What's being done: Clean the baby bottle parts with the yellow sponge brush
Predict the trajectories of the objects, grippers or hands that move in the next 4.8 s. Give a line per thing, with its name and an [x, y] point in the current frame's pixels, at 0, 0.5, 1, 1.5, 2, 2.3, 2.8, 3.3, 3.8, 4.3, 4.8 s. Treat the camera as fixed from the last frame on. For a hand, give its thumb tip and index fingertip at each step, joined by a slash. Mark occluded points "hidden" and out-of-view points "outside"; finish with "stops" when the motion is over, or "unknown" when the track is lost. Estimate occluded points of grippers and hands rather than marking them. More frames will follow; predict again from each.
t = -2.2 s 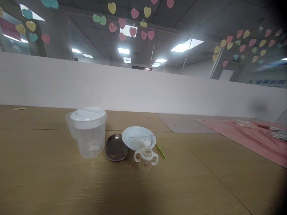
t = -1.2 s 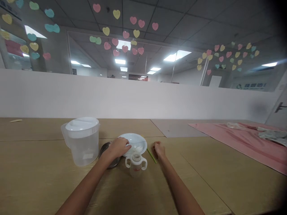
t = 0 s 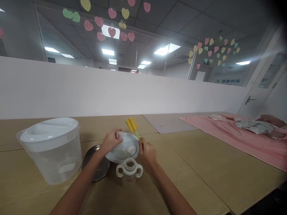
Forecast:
yellow sponge brush with green handle: [135, 131] [134, 133] [135, 134] [133, 134] [136, 133] [135, 133] [134, 141] [134, 138] [135, 137] stops
clear straw with disc and white weight: [120, 139] [115, 134] [113, 138] [93, 157] [91, 159] [89, 162] [84, 168] stops
clear bottle cap: hidden hidden hidden hidden hidden [118, 142] [113, 135] [101, 128] [98, 151] [98, 152] [97, 154]
left hand: [122, 138]/[122, 130] [121, 127]/[119, 120] [115, 129]/[117, 126] [92, 151]/[96, 145] [118, 145]/[117, 139] [116, 147]/[118, 138] [118, 138]/[123, 129] [104, 127]/[103, 122] [98, 153]/[103, 145] [116, 147]/[120, 146] [121, 150]/[122, 145]
right hand: [140, 141]/[139, 141] [139, 143]/[137, 138] [140, 144]/[139, 140] [139, 144]/[138, 141] [142, 144]/[140, 139] [143, 143]/[140, 137] [144, 147]/[140, 142] [145, 145]/[142, 141] stops

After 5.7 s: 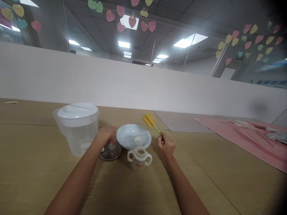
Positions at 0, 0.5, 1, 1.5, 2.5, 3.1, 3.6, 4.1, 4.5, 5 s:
yellow sponge brush with green handle: [153, 126] [152, 127] [150, 128] [148, 128] [149, 129] [148, 128] [148, 128] [147, 128] [149, 129] [158, 124]
baby bottle with white handles: [139, 159] [139, 159] [139, 159] [139, 159] [139, 159] [139, 159] [139, 159] [139, 159] [140, 160] [148, 150]
white screw ring: [138, 140] [138, 140] [138, 140] [138, 140] [138, 142] [129, 116] [110, 142] [112, 149] stops
left hand: [114, 144]/[113, 141] [128, 132]/[124, 135] [107, 140]/[110, 138] [110, 141]/[112, 139] [137, 141]/[136, 141] [132, 116]/[129, 117] [111, 146]/[113, 140] [118, 150]/[116, 143] [147, 159]/[140, 152] [148, 157]/[156, 143]

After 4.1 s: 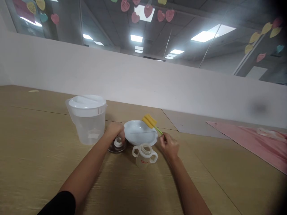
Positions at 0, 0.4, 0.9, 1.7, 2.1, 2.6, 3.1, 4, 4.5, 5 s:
yellow sponge brush with green handle: [155, 126] [158, 127] [169, 123] [147, 126] [150, 127] [162, 134] [155, 128] [159, 147] stops
baby bottle with white handles: [144, 155] [144, 157] [154, 148] [128, 117] [135, 121] [140, 119] [152, 164] [146, 157] stops
clear straw with disc and white weight: [111, 136] [111, 136] [111, 136] [111, 136] [111, 136] [111, 136] [111, 136] [111, 136] [110, 139] [123, 131]
thin wire straw brush: [141, 132] [141, 132] [141, 132] [141, 132] [141, 132] [141, 132] [141, 132] [141, 132] [142, 131] [146, 129]
left hand: [123, 144]/[122, 138] [152, 158]/[146, 149] [154, 155]/[163, 142] [131, 119]/[137, 115] [138, 124]/[147, 121] [146, 123]/[147, 112] [158, 170]/[159, 156] [119, 130]/[118, 130] [114, 133]/[117, 131] unknown
right hand: [164, 136]/[162, 134] [165, 136]/[163, 134] [170, 134]/[169, 130] [155, 136]/[153, 130] [154, 134]/[154, 132] [165, 139]/[164, 143] [157, 143]/[158, 141] [154, 128]/[155, 129] [155, 128]/[156, 127] [138, 118]/[137, 126]

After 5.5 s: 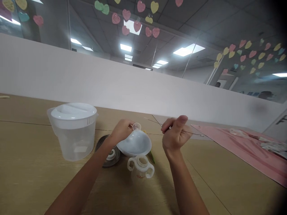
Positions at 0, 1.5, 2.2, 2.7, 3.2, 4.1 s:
clear straw with disc and white weight: [135, 128] [139, 129] [138, 131] [142, 133] [142, 127] [132, 132]
thin wire straw brush: [176, 128] [147, 129] [144, 130] [147, 126] [150, 123] [179, 113]
left hand: [133, 128]/[135, 131] [140, 129]/[139, 133] [138, 130]/[138, 133] [143, 134]/[142, 136] [140, 129]/[140, 131] [129, 130]/[132, 131]
right hand: [186, 116]/[163, 132] [145, 119]/[142, 132] [150, 120]/[146, 129] [146, 119]/[145, 126] [153, 114]/[156, 125] [203, 106]/[200, 122]

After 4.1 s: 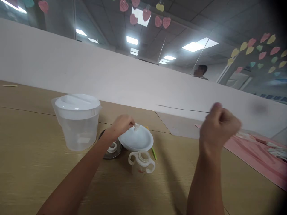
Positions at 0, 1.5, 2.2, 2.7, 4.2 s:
clear straw with disc and white weight: [135, 127] [154, 132] [143, 163] stops
white screw ring: [112, 148] [112, 148] [112, 148] [110, 145] [160, 124]
thin wire straw brush: [188, 110] hidden [134, 139] [134, 139] hidden
left hand: [132, 125]/[135, 126] [150, 133]/[151, 139] [117, 139]/[119, 138] [109, 142]/[112, 140] [150, 124]/[151, 111]
right hand: [217, 104]/[210, 121] [152, 133]/[158, 137] [141, 150]/[148, 148] [139, 148]/[146, 144] [153, 121]/[151, 124]

